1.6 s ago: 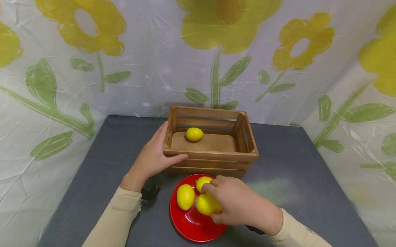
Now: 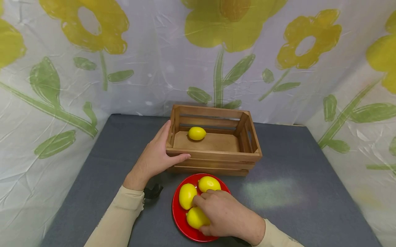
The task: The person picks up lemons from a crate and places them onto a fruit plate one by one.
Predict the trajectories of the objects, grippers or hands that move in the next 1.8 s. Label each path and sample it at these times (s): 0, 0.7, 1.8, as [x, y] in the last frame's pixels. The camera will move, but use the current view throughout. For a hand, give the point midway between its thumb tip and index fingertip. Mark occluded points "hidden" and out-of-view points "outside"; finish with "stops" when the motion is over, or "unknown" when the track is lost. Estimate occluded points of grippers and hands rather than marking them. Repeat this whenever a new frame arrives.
right hand: [193, 219] [194, 209] [203, 144]

